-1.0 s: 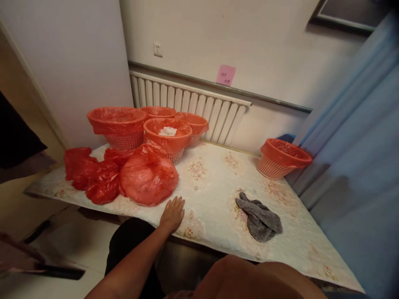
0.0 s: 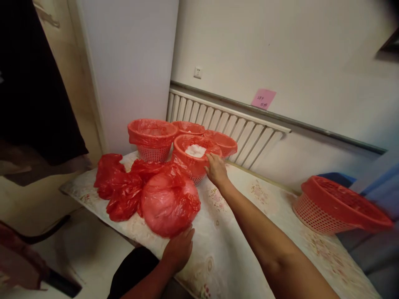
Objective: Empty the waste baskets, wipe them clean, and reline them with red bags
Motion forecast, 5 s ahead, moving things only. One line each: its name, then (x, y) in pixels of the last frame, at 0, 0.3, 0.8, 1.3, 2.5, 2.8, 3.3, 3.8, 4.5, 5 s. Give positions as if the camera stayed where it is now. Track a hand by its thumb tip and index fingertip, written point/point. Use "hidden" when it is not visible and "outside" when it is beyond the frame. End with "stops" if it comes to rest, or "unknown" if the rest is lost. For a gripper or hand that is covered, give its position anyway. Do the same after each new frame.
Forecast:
pink perforated waste basket: (195, 162) (197, 162) (240, 192) (266, 238) (265, 253) (258, 246) stops
red bag with white tissues: (197, 153) (200, 154) (247, 179) (278, 220) (273, 238) (267, 233) (277, 244) (282, 239) (277, 227) (264, 218)
left hand: (189, 243)/(194, 229) (189, 243)/(194, 229) (189, 241)/(194, 228) (190, 239)/(194, 227) (232, 240)/(236, 230) (242, 251)/(244, 240) (253, 268)/(256, 260) (254, 249)/(254, 250) (246, 212)/(248, 222) (227, 196)/(230, 199)
right hand: (206, 166)/(206, 155) (207, 167)/(205, 166) (254, 191)/(254, 195) (301, 254)/(309, 268) outside/(364, 295) (320, 278)/(314, 276) unknown

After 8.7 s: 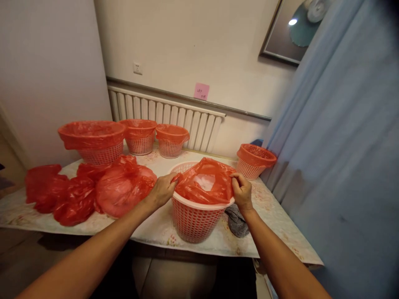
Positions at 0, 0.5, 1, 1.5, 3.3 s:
red bag with white tissues: (205, 182) (205, 187) (205, 189) (205, 198) (207, 207)
left hand: (179, 180)/(179, 186) (159, 171)/(162, 172) (157, 165)/(157, 157) (192, 187)/(196, 181) (194, 216)/(206, 209)
right hand: (234, 179)/(229, 178) (256, 178)/(255, 175) (256, 178)/(259, 171) (214, 199)/(211, 170) (207, 200)/(206, 202)

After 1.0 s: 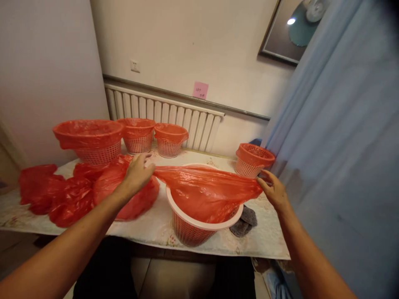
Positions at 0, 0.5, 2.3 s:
red bag with white tissues: (205, 189) (204, 198) (207, 207)
left hand: (156, 164)/(156, 156) (191, 187)/(195, 181) (194, 217)/(205, 209)
right hand: (256, 178)/(258, 170) (214, 199)/(211, 170) (206, 200)/(205, 202)

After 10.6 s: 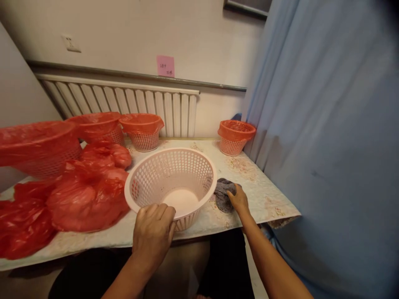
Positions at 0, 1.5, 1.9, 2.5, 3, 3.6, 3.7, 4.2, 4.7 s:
pink perforated waste basket: (173, 188) (193, 191) (192, 189) (194, 191) (192, 189) (192, 191) stops
gray cleaning cloth: (224, 194) (201, 187) (197, 187) (218, 183) (212, 189) (197, 184) (198, 181) (198, 183) (215, 180)
left hand: (172, 214)/(172, 220) (174, 217)/(179, 211) (174, 217)/(178, 207) (177, 220)/(179, 224) (173, 218)/(178, 213) (177, 226)/(181, 225) (178, 231)/(182, 230) (182, 220)/(185, 201) (182, 224)/(188, 200)
right hand: (228, 190)/(232, 182) (189, 194)/(188, 174) (179, 202)/(171, 188) (214, 183)/(213, 172) (207, 199)/(207, 185) (178, 187)/(171, 177) (178, 183)/(171, 175) (180, 184)/(174, 173) (209, 180)/(205, 171)

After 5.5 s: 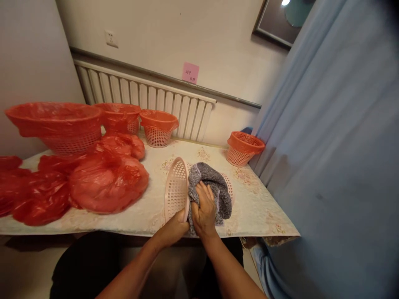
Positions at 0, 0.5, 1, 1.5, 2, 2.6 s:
gray cleaning cloth: (210, 189) (208, 185) (210, 182) (220, 187) (206, 183) (206, 181)
left hand: (191, 225)/(202, 212) (187, 236)/(197, 229) (200, 217)/(206, 200) (196, 223)/(207, 204) (188, 234)/(202, 218) (202, 216)/(204, 192)
right hand: (198, 202)/(193, 186) (198, 190)/(194, 175) (206, 186)/(203, 173) (219, 195)/(222, 185) (196, 188)/(190, 173) (197, 184)/(193, 171)

